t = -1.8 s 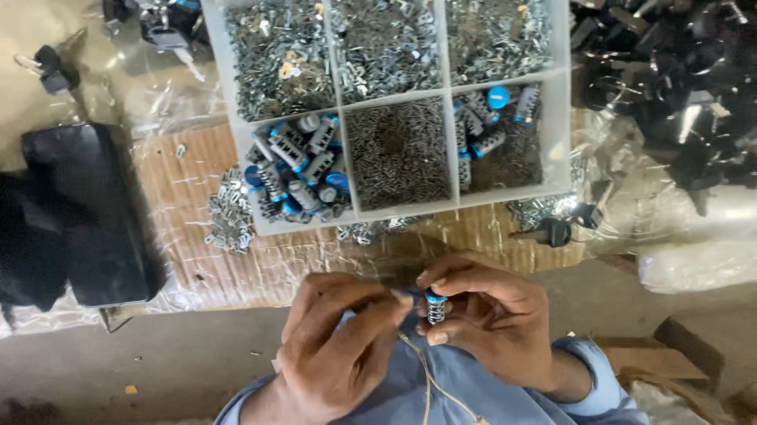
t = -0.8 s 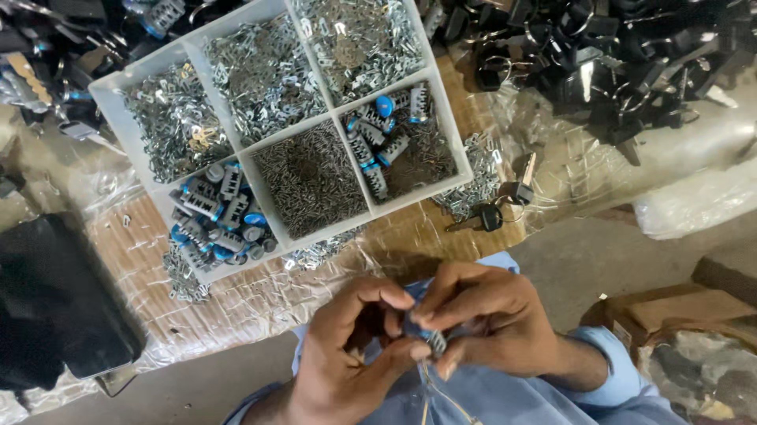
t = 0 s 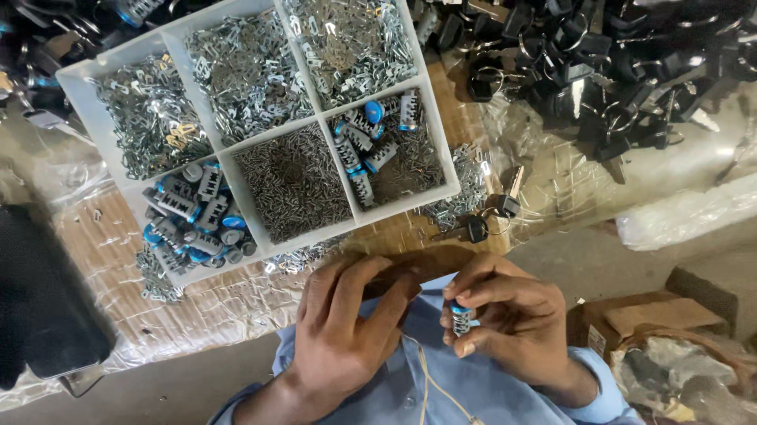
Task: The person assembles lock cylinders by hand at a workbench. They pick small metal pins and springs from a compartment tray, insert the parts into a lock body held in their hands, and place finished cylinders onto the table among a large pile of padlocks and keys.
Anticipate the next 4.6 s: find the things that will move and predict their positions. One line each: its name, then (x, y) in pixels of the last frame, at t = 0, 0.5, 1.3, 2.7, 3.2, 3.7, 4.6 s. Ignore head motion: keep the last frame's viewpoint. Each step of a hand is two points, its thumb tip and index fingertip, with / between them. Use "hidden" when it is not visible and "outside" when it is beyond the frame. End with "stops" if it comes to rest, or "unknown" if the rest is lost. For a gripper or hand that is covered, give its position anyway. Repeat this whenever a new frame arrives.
grey lock cylinder with blue cap: (461, 318) (432, 312) (369, 319) (370, 326) (390, 332) (388, 359) (394, 365)
left hand: (405, 300)/(409, 269) (374, 314)/(365, 308) (347, 358)/(334, 346) (326, 350)/(316, 345) (375, 355)/(380, 341) (384, 369)/(382, 353) (394, 377)/(374, 338)
right hand: (465, 350)/(468, 307) (431, 341)/(433, 294) (380, 351)/(368, 310) (379, 346)/(367, 305) (398, 362)/(387, 319) (400, 375)/(381, 333) (411, 383)/(397, 344)

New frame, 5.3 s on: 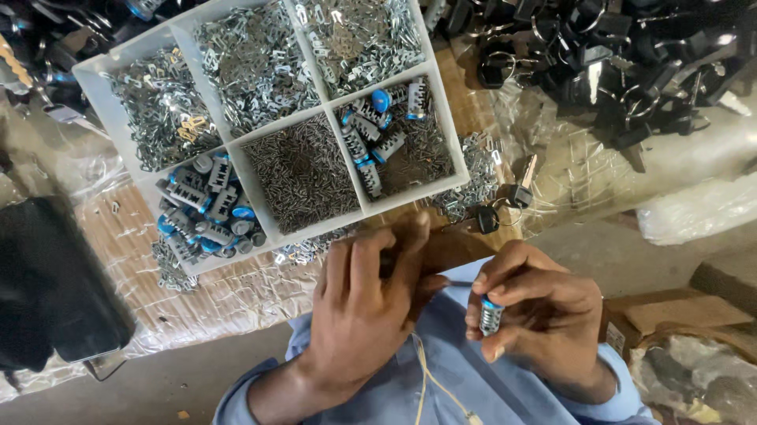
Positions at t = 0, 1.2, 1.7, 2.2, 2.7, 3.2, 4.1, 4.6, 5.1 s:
grey lock cylinder with blue cap: (490, 315) (480, 314) (451, 298) (420, 307) (450, 342) (549, 239) hidden hidden hidden
grey lock cylinder with blue cap: (389, 145) (389, 145) (389, 145) (389, 145) (389, 145) (389, 145) (389, 145) (382, 139) (373, 142)
pair of black-headed keys on a ring: (502, 209) (502, 209) (502, 209) (502, 209) (502, 209) (420, 268) hidden hidden hidden
left hand: (424, 284)/(414, 239) (417, 285)/(411, 247) (380, 305)/(379, 292) (394, 326)/(390, 319) (449, 368)/(443, 312) (411, 275)/(397, 251) (212, 230)/(170, 196) (312, 184)/(307, 169) (317, 179)/(317, 171)
right hand: (486, 347)/(492, 295) (478, 336)/(480, 291) (452, 329)/(456, 282) (427, 323)/(419, 284) (469, 370)/(454, 325) (568, 232)/(547, 219) (411, 218)/(407, 191) (407, 146)/(380, 121) (392, 137)/(373, 106)

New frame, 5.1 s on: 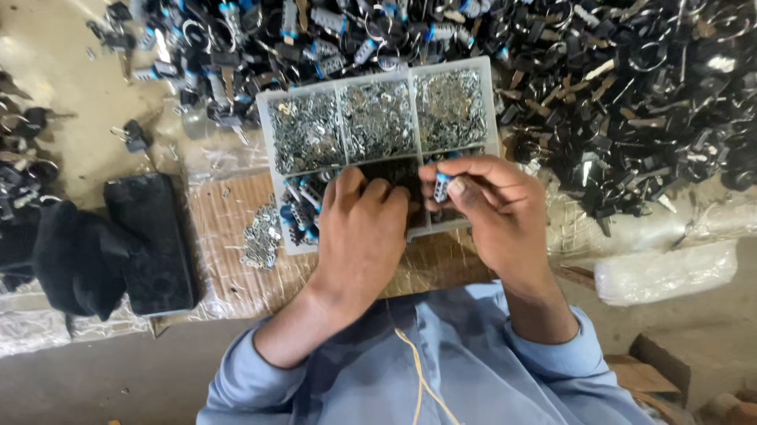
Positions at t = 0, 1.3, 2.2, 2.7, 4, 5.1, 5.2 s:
grey lock cylinder with blue cap: (441, 187) (498, 134) (407, 188) (410, 199) (409, 191) (413, 186) (415, 186)
left hand: (392, 204)/(396, 199) (309, 219)/(251, 166) (375, 211)/(374, 200) (389, 197)/(378, 188) (375, 200)/(367, 186) (371, 205)/(375, 190) (373, 208)/(377, 191)
right hand: (452, 186)/(444, 162) (487, 156)/(507, 120) (407, 209)/(410, 166) (411, 213)/(419, 186) (412, 208)/(418, 177) (411, 207)/(418, 167) (412, 206)/(420, 167)

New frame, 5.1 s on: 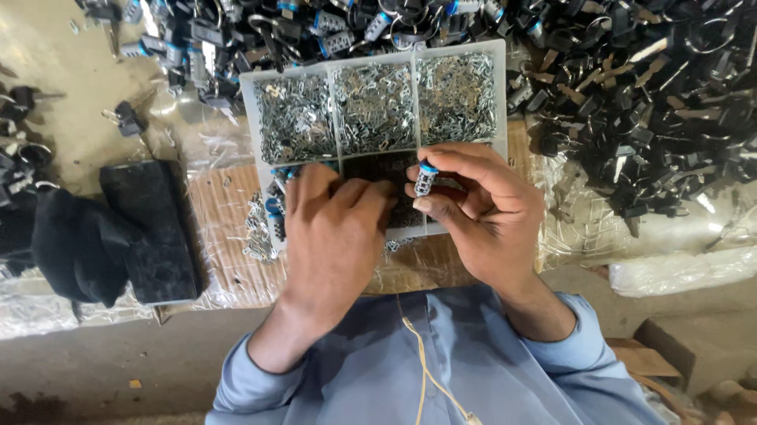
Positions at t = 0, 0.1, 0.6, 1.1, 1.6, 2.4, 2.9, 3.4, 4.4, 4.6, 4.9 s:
grey lock cylinder with blue cap: (425, 178) (427, 178) (424, 187) (419, 195) (419, 179) (418, 196) (419, 201) (422, 184) (423, 180) (421, 189) (420, 193)
left hand: (379, 197)/(384, 182) (381, 200)/(386, 183) (393, 195)/(389, 180) (404, 203)/(382, 189) (376, 202)/(388, 168) (398, 197)/(380, 183) (397, 207)/(376, 183) (382, 194)/(385, 174) (391, 193)/(383, 177) (396, 192)/(378, 181) (399, 198)/(378, 192)
right hand: (422, 200)/(431, 158) (423, 199)/(434, 158) (419, 207)/(434, 171) (416, 214)/(425, 184) (417, 197)/(422, 157) (414, 213)/(427, 183) (409, 214)/(425, 189) (420, 203)/(429, 168) (421, 201)/(432, 163) (419, 206)/(431, 180) (413, 206)/(431, 186)

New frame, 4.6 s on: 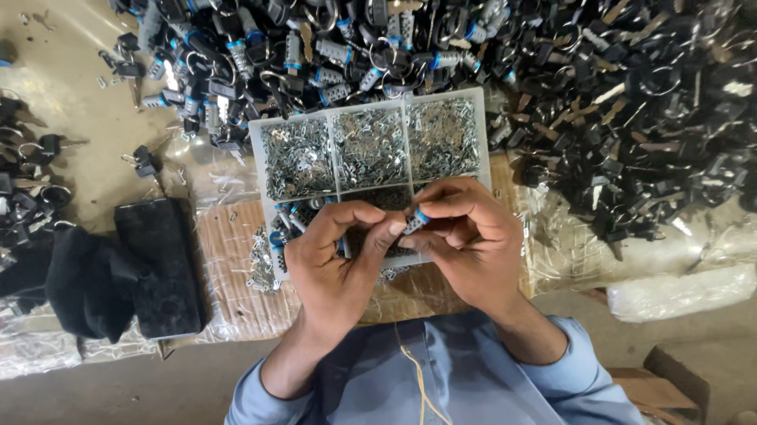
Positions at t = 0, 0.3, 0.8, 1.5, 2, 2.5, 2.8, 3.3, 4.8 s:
grey lock cylinder with blue cap: (415, 221) (414, 224) (420, 204) (411, 224) (518, 300) (533, 312) (561, 287) (554, 259) hidden
left hand: (392, 224)/(374, 214) (394, 229)/(375, 224) (372, 219)/(371, 205) (390, 233)/(377, 220) (419, 273)/(438, 243) unknown
right hand: (413, 237)/(424, 212) (408, 236)/(424, 218) (414, 227)/(427, 190) (406, 238)/(416, 215) (503, 317)/(526, 290) (522, 330)/(543, 308) (550, 307)/(581, 279) (541, 273)/(564, 252) (425, 368)/(412, 349)

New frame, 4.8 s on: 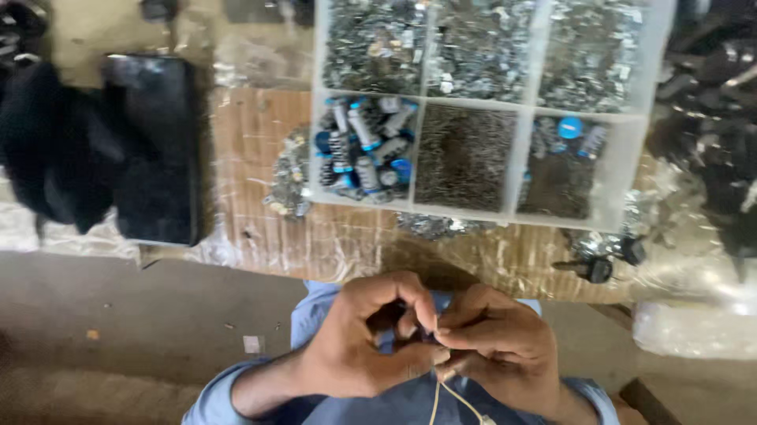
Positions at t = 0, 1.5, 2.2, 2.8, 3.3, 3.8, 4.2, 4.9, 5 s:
grey lock cylinder with blue cap: hidden (466, 319) (507, 341) (479, 331) (450, 313) (426, 317) (441, 322) (451, 324) (451, 319)
left hand: (439, 344)/(436, 319) (448, 328)/(453, 315) (472, 298)/(477, 245) (445, 340)/(451, 332) (433, 341)/(436, 326) (353, 277)/(323, 230) (341, 297)/(342, 284) (445, 326)/(451, 320) (455, 330)/(458, 320)
right hand: (451, 353)/(445, 328) (465, 326)/(468, 300) (497, 354)/(512, 322) (473, 349)/(489, 311) (447, 340)/(456, 305) (425, 338)/(428, 296) (438, 342)/(444, 300) (448, 343)/(454, 305) (449, 341)/(454, 303)

